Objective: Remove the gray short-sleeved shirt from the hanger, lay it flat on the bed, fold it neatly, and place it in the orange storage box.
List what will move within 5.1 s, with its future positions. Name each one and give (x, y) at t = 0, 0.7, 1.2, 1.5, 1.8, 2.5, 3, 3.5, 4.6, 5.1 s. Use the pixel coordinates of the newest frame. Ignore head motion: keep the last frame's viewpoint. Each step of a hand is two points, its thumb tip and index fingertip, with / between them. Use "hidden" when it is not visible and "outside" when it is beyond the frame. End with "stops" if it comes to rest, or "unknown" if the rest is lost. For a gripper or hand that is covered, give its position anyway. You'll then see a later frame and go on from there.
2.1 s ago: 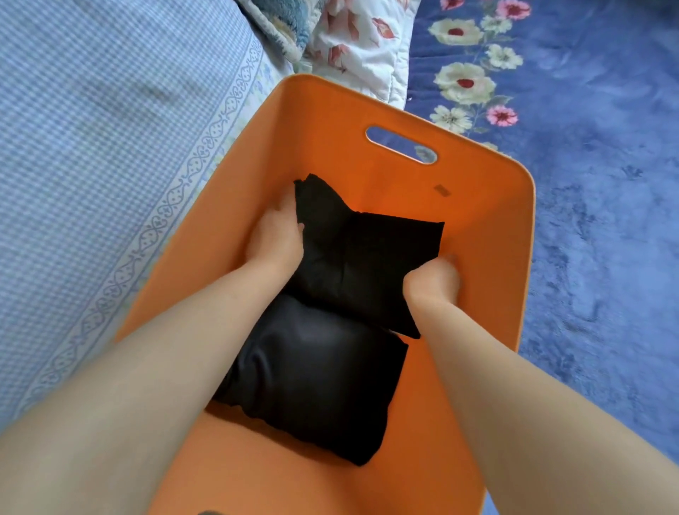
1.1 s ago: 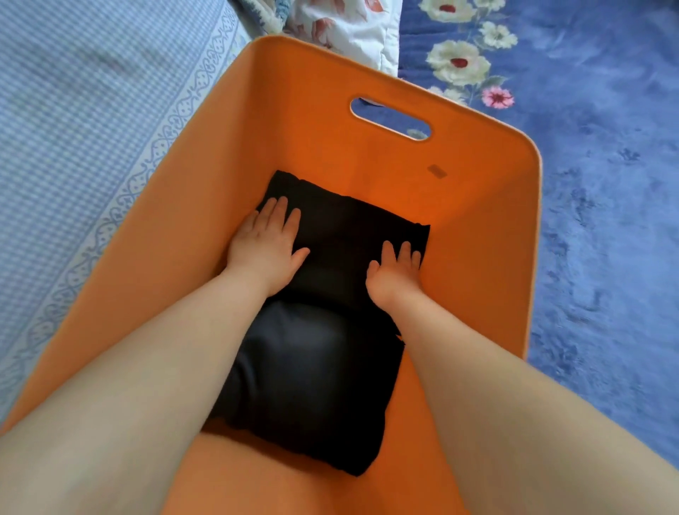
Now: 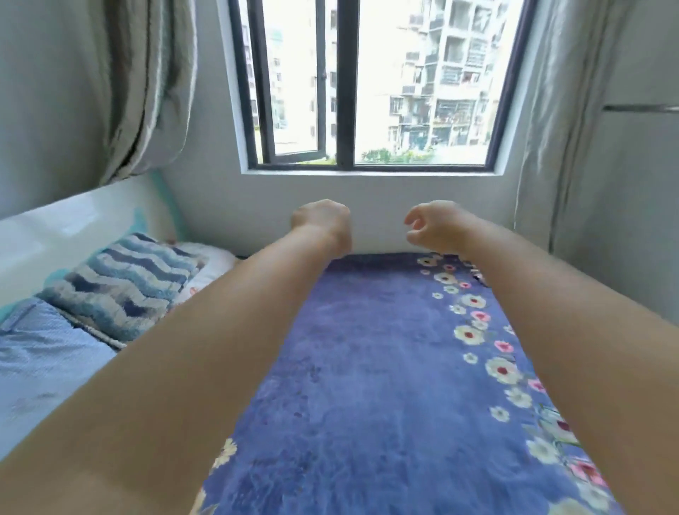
left hand: (333, 230)/(332, 225) outside outside outside unknown
right hand: (404, 231)/(399, 219) outside unknown

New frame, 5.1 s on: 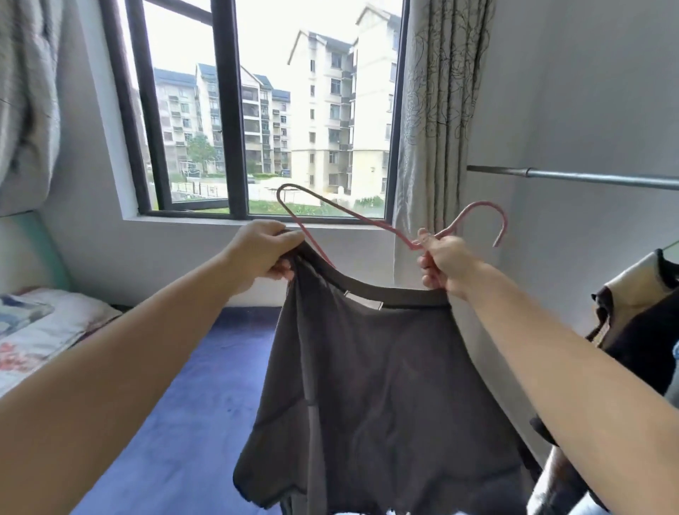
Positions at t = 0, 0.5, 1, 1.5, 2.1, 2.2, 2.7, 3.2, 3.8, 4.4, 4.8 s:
gray short-sleeved shirt: (387, 404) (301, 433) (299, 445) (301, 489) (317, 400) (325, 394) (342, 361) (322, 366) (364, 368) (258, 384) (180, 378)
pink clothes hanger: (401, 239) (408, 236) (432, 431) (417, 496) stops
left hand: (301, 236)/(297, 249) (308, 263)/(307, 270) (308, 308)/(311, 305) (292, 339)/(292, 337) (303, 225)/(297, 225) (298, 227)/(289, 220) (250, 237)/(257, 224) (204, 218)/(224, 219) (67, 345)/(91, 328) outside outside
right hand: (418, 233)/(414, 248) (429, 210)/(425, 210) (415, 367)/(412, 360) (355, 457)/(349, 456) (311, 360)/(344, 360) (333, 342)/(368, 348) (401, 266)/(402, 269) (382, 252)/(407, 254) (274, 216)/(244, 228) outside outside

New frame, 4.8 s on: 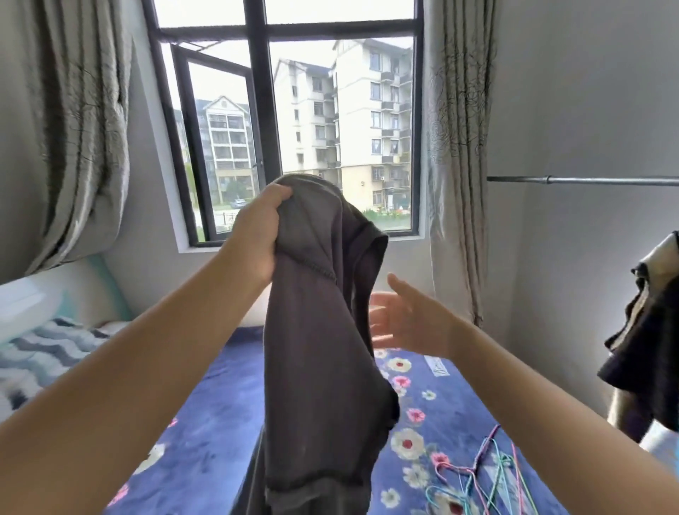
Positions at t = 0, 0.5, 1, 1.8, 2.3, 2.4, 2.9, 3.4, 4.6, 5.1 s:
gray short-sleeved shirt: (318, 366) (348, 361) (367, 380) (389, 358) (363, 380) (359, 380) (300, 399) outside (269, 468) (280, 495)
left hand: (292, 188)/(300, 194) (248, 206)/(261, 204) (291, 271)/(293, 260) (287, 267)/(291, 267) (267, 256)/(262, 272) (262, 260)/(265, 273) (235, 371)/(222, 382) (67, 404)/(102, 396) (218, 406)/(209, 414) (234, 430)/(227, 440)
right hand: (379, 290)/(354, 311) (398, 304)/(399, 309) (441, 244)/(435, 240) (439, 228)/(473, 239) (424, 265)/(434, 275) (419, 260)/(413, 265) (370, 335)/(365, 345) (318, 370)/(324, 378) (324, 403)/(332, 407) (331, 423)/(336, 433)

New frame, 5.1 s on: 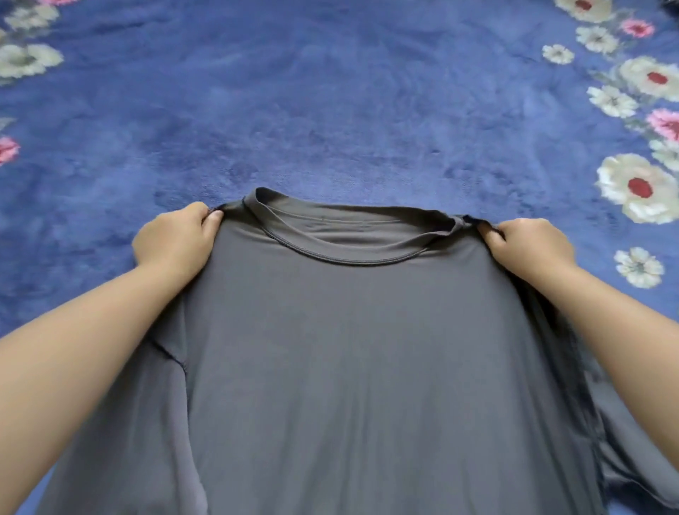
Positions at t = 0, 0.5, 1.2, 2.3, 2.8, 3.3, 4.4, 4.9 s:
gray short-sleeved shirt: (361, 382) (375, 409) (383, 415) (349, 425) (349, 426) (394, 456) (362, 475) (357, 457)
left hand: (212, 202)/(198, 225) (296, 266)/(302, 241) (435, 248)/(436, 209) (475, 336)/(451, 298) (475, 336)/(452, 298) (490, 338)/(461, 296) (320, 360)/(305, 313) (378, 378)/(368, 336)
right hand: (486, 221)/(503, 252) (548, 256)/(550, 270) (673, 287)/outside outside outside outside (547, 341)/(538, 320) (576, 262)/(547, 267)

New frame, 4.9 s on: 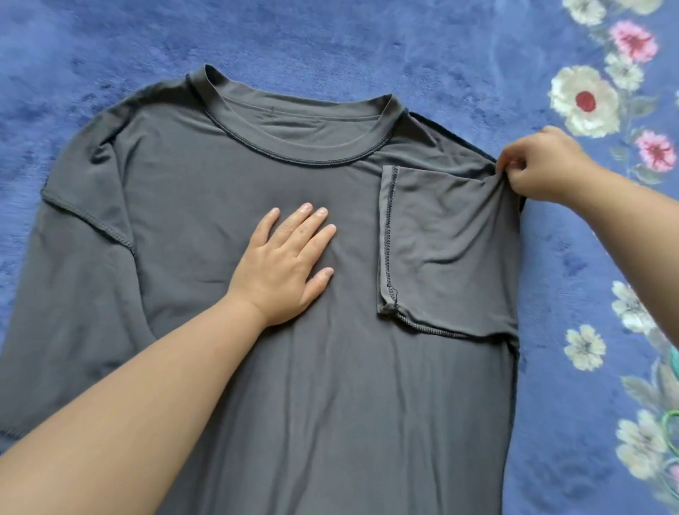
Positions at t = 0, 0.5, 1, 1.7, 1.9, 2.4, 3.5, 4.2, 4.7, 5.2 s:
gray short-sleeved shirt: (308, 334) (316, 328) (315, 328) (322, 343) (322, 343) (284, 353) (248, 354) (249, 359) (283, 354) (280, 364)
left hand: (327, 264)/(321, 231) (330, 257)/(327, 221) (328, 257)/(325, 222) (292, 274)/(289, 242) (213, 369)/(193, 275) (71, 315)/(60, 324) outside outside (85, 274)/(89, 238) (64, 381)/(89, 383)
right hand: (519, 163)/(493, 170) (462, 196)/(461, 179) (399, 158)/(383, 154) (373, 250)/(395, 208) (363, 255)/(392, 212) (200, 286)/(233, 229) (228, 275)/(239, 233) (230, 250)/(236, 226) (195, 245)/(194, 218) (180, 232)/(201, 181)

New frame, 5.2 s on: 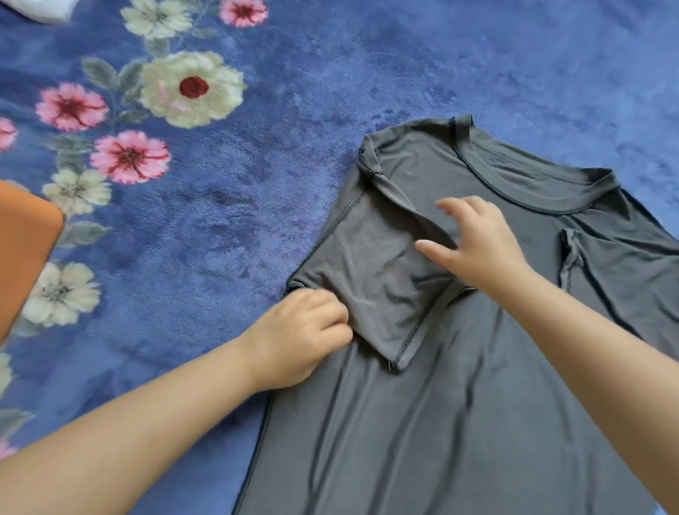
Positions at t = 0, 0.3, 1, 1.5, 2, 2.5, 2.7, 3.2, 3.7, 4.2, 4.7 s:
gray short-sleeved shirt: (462, 366) (462, 364) (461, 335) (438, 308) (443, 313) (432, 311) (447, 336) (450, 357) (452, 354) (462, 364) (456, 440)
left hand: (328, 325)/(339, 331) (306, 304)/(322, 282) (228, 223)/(215, 200) (226, 221)/(213, 197) (224, 221)/(212, 197) (220, 216)/(207, 193) (253, 242)/(241, 216) (293, 284)/(300, 284) (295, 292)/(288, 293) (298, 291)/(292, 289) outside/(341, 492)
right hand: (417, 238)/(437, 203) (409, 179)/(404, 187) (371, 166)/(377, 169) (351, 131)/(346, 114) (337, 141)/(347, 146) (337, 126)/(348, 103) (393, 173)/(406, 154) (447, 214)/(444, 214) (398, 270)/(400, 236) (432, 284)/(431, 244) outside/(465, 484)

